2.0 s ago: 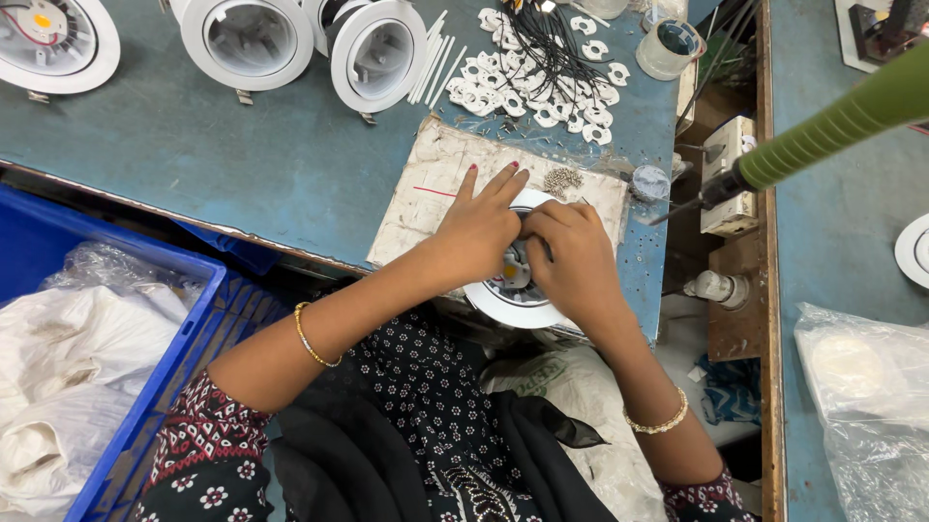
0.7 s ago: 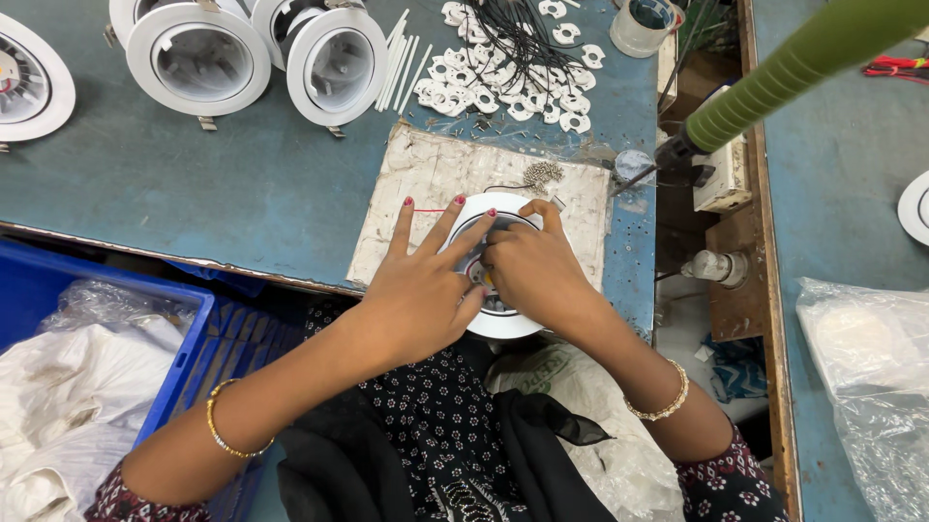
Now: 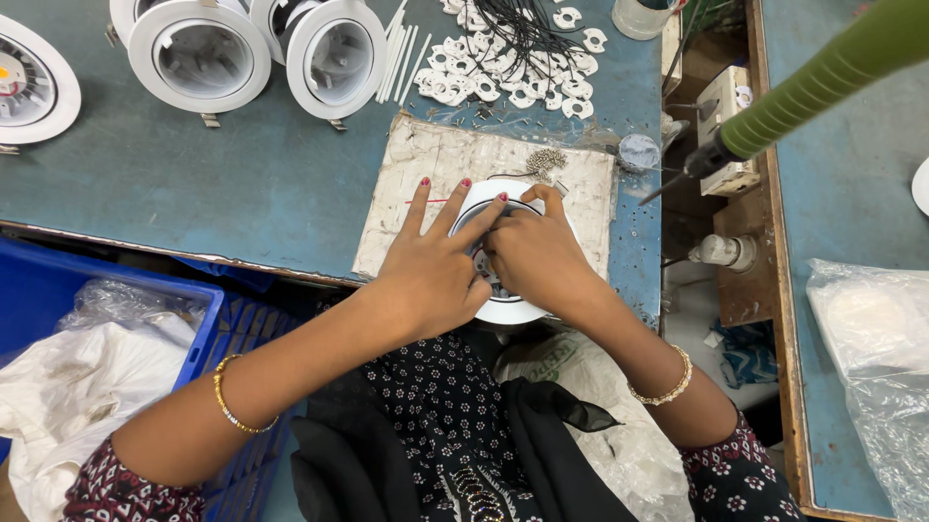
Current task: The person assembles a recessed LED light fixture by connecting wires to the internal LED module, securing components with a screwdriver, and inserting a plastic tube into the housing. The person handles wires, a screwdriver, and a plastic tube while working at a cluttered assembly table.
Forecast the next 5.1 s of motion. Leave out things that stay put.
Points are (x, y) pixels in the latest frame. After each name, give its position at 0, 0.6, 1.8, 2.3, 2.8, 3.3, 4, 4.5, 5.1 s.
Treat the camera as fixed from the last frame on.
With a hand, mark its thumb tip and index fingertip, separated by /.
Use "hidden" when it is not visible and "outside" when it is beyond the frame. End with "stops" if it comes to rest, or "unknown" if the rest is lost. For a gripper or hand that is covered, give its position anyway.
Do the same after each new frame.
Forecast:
white round recessed LED light fixture with wires: (507, 252) (507, 249) (506, 248) (504, 248) (508, 248) (503, 230) stops
thin white plastic tube: hidden hidden hidden (416, 59) (588, 68) (590, 108) (665, 24) outside outside
left hand: (480, 285)/(456, 280) (483, 283)/(469, 271) (411, 76)/(413, 75) (418, 79)/(407, 68) (532, 140)/(537, 138) (489, 177)/(495, 192) (492, 76)/(505, 76) (503, 79)/(517, 72) (503, 82)/(514, 78)
right hand: (500, 252)/(504, 262) (502, 249)/(500, 258) (503, 233)/(496, 239) (513, 224)/(500, 223) (537, 164)/(538, 128) (545, 177)/(544, 167) (585, 79)/(577, 72) (558, 40)/(549, 31) (557, 47)/(549, 42)

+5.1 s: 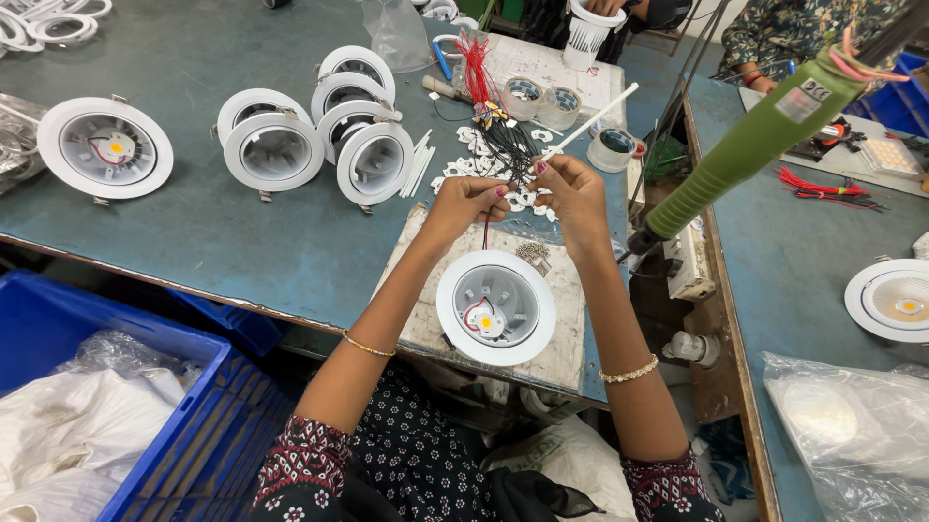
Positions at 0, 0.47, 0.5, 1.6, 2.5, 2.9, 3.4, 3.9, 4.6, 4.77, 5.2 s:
thin white plastic tube: (588, 125) (568, 138) (566, 139) (554, 155) (494, 240) (484, 237) (510, 233) (496, 237) (515, 234) stops
left hand: (501, 189)/(510, 187) (505, 194)/(509, 190) (505, 194)/(507, 191) (491, 214)/(502, 227) (475, 302)/(468, 266) (465, 309)/(471, 271) (458, 311)/(464, 272) (460, 310)/(464, 270) (461, 279)/(469, 276) (462, 272)/(468, 269) (462, 270)/(470, 268)
right hand: (542, 166)/(537, 164) (527, 178)/(520, 173) (525, 179)/(518, 174) (521, 196)/(520, 201) (491, 272)/(478, 264) (505, 279)/(493, 269) (500, 269)/(487, 261) (499, 276)/(486, 267) (496, 273)/(487, 261) (491, 269)/(485, 260) (495, 264)/(488, 259)

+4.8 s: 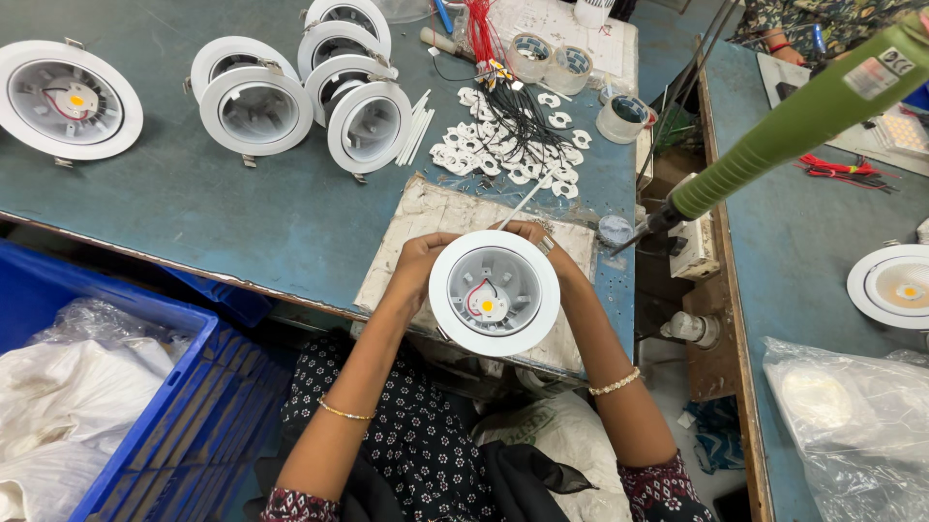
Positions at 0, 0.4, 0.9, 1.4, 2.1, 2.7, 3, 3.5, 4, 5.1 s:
thin white plastic tube: (517, 209) (520, 209) (546, 201) (559, 193) (550, 193) (550, 196) (557, 188) (543, 204) (530, 190) (527, 192)
left hand: (460, 247)/(467, 244) (461, 245)/(469, 243) (474, 243)/(487, 239) (478, 246)/(491, 247) (481, 243)/(492, 243) (480, 235)/(491, 237) (481, 240)/(490, 239) (482, 239)/(491, 238) (479, 250)/(490, 253) (485, 255)/(495, 260)
right hand: (492, 245)/(484, 235) (496, 239)/(488, 234) (505, 225)/(509, 241) (512, 221)/(516, 232) (519, 223)/(512, 218) (514, 218)/(514, 229) (523, 225)/(515, 220) (504, 226)/(502, 238) (500, 218)/(503, 228) (505, 227)/(502, 234)

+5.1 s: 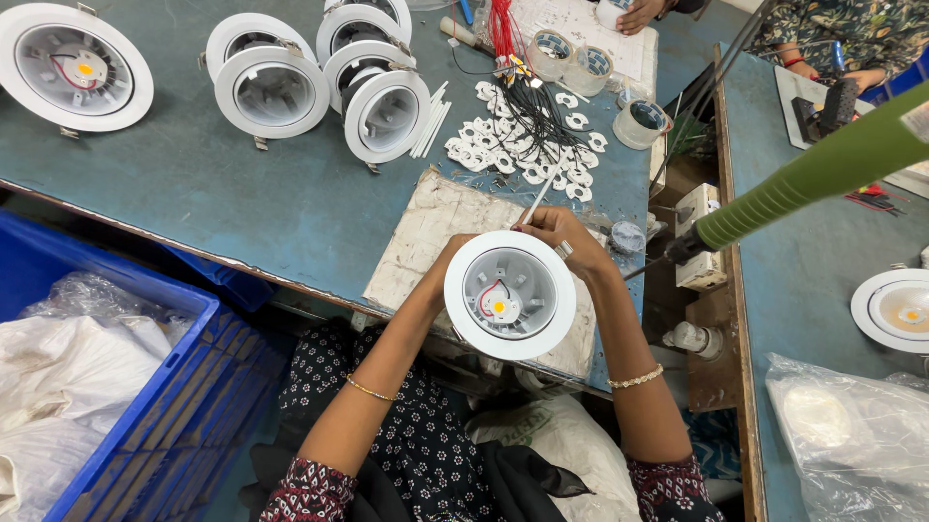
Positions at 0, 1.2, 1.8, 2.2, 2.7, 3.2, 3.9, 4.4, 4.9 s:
white round recessed LED light fixture with wires: (509, 294) (511, 298) (529, 310) (540, 312) (539, 311) (539, 312) (527, 308) (512, 293) (505, 285)
thin white plastic tube: (541, 193) (617, 115) hidden hidden hidden hidden hidden hidden hidden
thin white plastic tube: hidden hidden hidden hidden hidden (437, 142) (442, 108) (549, 48) (575, 53)
left hand: (494, 253)/(504, 259) (491, 259)/(504, 262) (506, 261)/(516, 255) (510, 269)/(518, 266) (510, 270)/(518, 265) (509, 267)/(519, 264) (503, 262)/(514, 255) (500, 209)/(509, 215) (512, 150)/(521, 149)
right hand: (517, 227)/(513, 233) (574, 131)/(564, 141) (447, 129)/(470, 126) (427, 154)/(436, 149) (420, 154)/(444, 151) (431, 155)/(447, 160) (434, 132)/(445, 142) (524, 108)/(521, 99) (535, 105)/(534, 102)

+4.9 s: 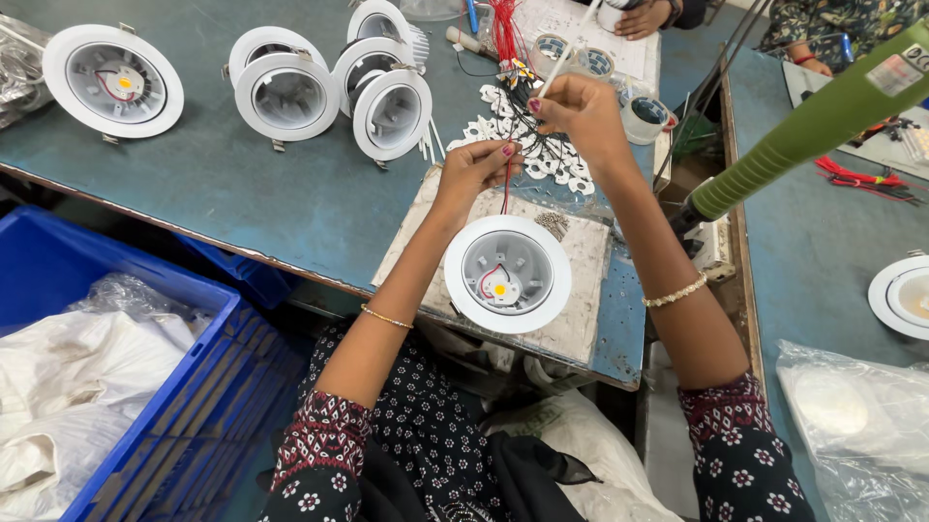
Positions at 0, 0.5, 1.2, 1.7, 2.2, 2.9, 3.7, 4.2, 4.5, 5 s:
thin white plastic tube: (568, 48) (568, 42) (563, 74) (532, 107) (522, 172) (502, 191) (521, 203) (510, 201) (517, 203) (539, 200)
left hand: (511, 143)/(521, 143) (522, 146)/(531, 146) (524, 150)/(530, 149) (508, 216)/(523, 217) (494, 235)/(510, 238) (485, 281)/(460, 227) (474, 285)/(458, 221) (472, 284)/(457, 225) (473, 285)/(459, 226) (476, 268)/(479, 227)
right hand: (532, 98)/(531, 96) (536, 91)/(534, 93) (530, 137)/(527, 134) (519, 165)/(520, 168) (504, 218)/(500, 223) (517, 233)/(500, 221) (517, 256)/(512, 250) stops

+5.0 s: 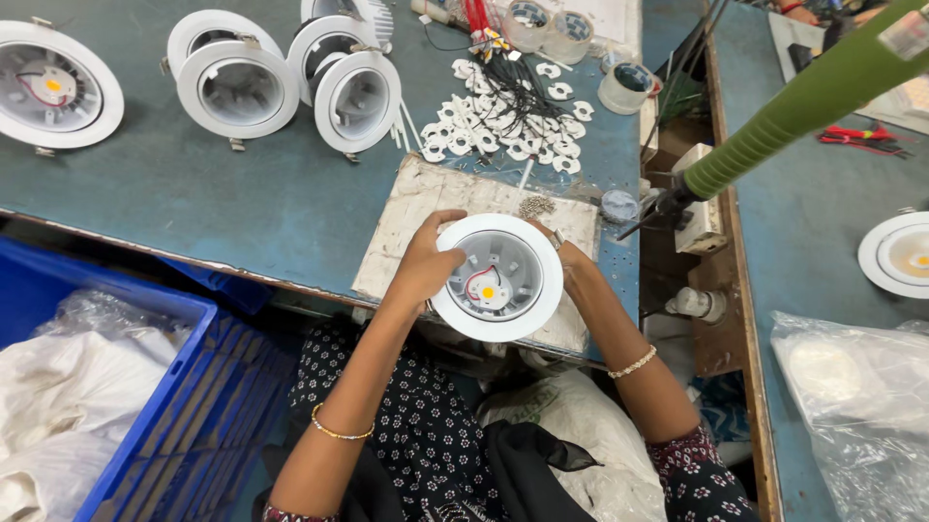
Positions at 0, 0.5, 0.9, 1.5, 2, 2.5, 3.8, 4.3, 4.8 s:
white round recessed LED light fixture with wires: (496, 277) (500, 283) (507, 290) (508, 288) (511, 292) (510, 289) stops
thin white plastic tube: (523, 183) (495, 194) (536, 193) (524, 184) (526, 183) (524, 181) (534, 185) (519, 186) (531, 181)
left hand: (461, 260)/(462, 216) (464, 265)/(461, 209) (473, 264)/(469, 199) (473, 265)/(467, 208) (469, 271)/(461, 215) (471, 267)/(464, 216) (468, 261)/(458, 217) (471, 264)/(464, 217) (472, 263)/(467, 217)
right hand: (504, 250)/(496, 237) (516, 252)/(508, 239) (522, 244)/(516, 239) (522, 232)/(510, 227) (519, 244)/(518, 245) (519, 238)/(506, 226) (515, 224)/(509, 222) (515, 238)/(509, 235) (520, 225)/(504, 218)

